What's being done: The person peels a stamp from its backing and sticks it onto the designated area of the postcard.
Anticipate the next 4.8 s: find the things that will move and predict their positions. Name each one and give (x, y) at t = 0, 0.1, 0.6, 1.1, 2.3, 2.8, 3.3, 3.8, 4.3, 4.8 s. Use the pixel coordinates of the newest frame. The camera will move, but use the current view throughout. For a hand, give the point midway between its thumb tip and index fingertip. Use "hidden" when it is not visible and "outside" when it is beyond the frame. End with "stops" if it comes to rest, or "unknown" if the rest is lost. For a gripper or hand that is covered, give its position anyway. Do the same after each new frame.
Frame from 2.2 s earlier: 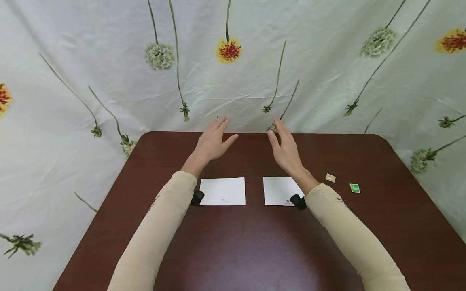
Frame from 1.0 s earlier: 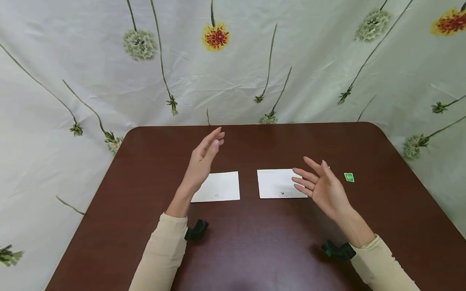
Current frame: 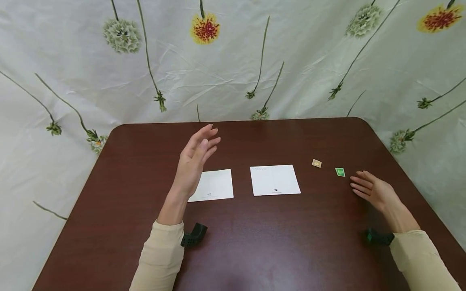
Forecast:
green postage stamp: (340, 172) (340, 172) (340, 172) (340, 172) (331, 157) (305, 159) (274, 164) (251, 171) (248, 169) (240, 160)
left hand: (202, 133) (202, 134) (201, 136) (200, 136) (205, 139) (217, 147) (240, 164) (240, 168) (236, 168) (228, 160)
right hand: (346, 169) (345, 169) (335, 167) (331, 171) (320, 154) (294, 156) (265, 161) (242, 166) (240, 162) (230, 160)

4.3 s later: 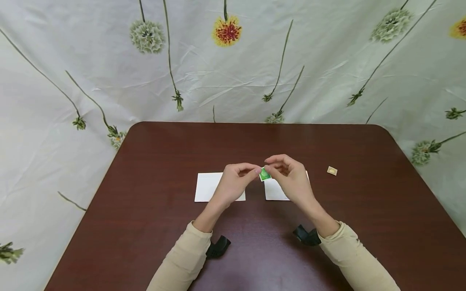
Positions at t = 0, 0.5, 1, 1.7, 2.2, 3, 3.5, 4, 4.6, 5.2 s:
green postage stamp: (265, 173) (258, 163) (251, 161) (247, 161) (249, 157) stops
left hand: (252, 170) (244, 162) (238, 161) (237, 159) (237, 157) (239, 159) stops
right hand: (256, 165) (246, 162) (239, 159) (237, 160) (242, 156) stops

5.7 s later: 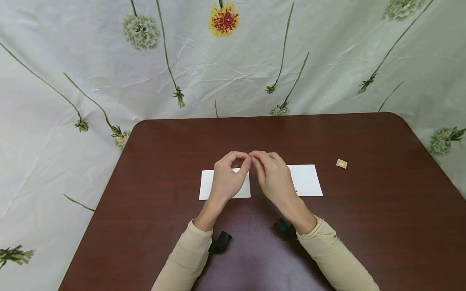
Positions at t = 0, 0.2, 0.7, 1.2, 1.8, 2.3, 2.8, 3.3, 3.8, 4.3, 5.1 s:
green postage stamp: (250, 155) (250, 155) (251, 154) (252, 154) (253, 154) (255, 154) (257, 153) (263, 150) (263, 149) (260, 150) (259, 151)
white stamp backing paper: hidden hidden hidden (252, 158) (253, 158) (253, 159) (254, 158) (254, 156) (239, 149) (203, 142) (182, 157)
left hand: (241, 159) (240, 158) (241, 158) (241, 159) (241, 159) (241, 159) (241, 158) (240, 158) (227, 153) (194, 147) (172, 160)
right hand: (243, 157) (243, 157) (243, 156) (243, 154) (244, 153) (247, 150) (249, 149) (254, 145) (255, 144) (253, 146) (251, 147)

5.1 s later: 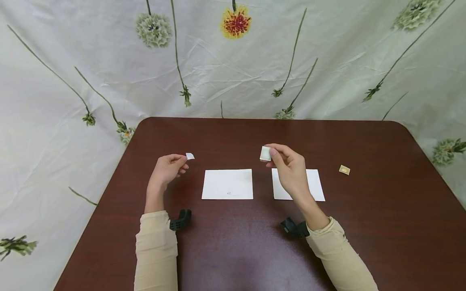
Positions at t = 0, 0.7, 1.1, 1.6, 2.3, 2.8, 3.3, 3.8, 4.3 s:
green postage stamp: (266, 154) (265, 153) (266, 153) (264, 154) (262, 157) (259, 159) (257, 160) (251, 158) (249, 158)
white stamp backing paper: (190, 156) (174, 168) stops
left hand: (178, 158) (161, 168) (155, 157) (166, 143) (223, 159) (246, 168) (244, 165) (240, 162) (238, 161)
right hand: (258, 149) (258, 149) (258, 148) (257, 150) (254, 152) (250, 155) (248, 156) (242, 160) (242, 159)

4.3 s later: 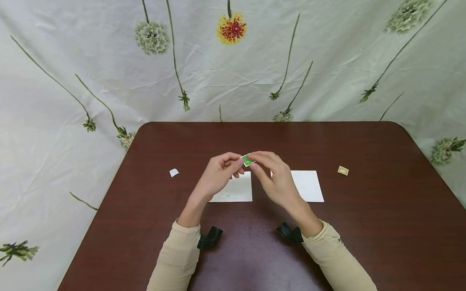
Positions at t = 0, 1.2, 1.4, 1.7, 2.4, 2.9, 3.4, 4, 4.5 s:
green postage stamp: (247, 160) (251, 172) (251, 175) (252, 174) (255, 169) (253, 170) (245, 176) stops
left hand: (235, 163) (240, 169) (240, 171) (241, 172) (235, 171) (232, 195) unknown
right hand: (240, 161) (242, 165) (241, 168) (242, 171) (247, 169) (244, 169) (235, 175) stops

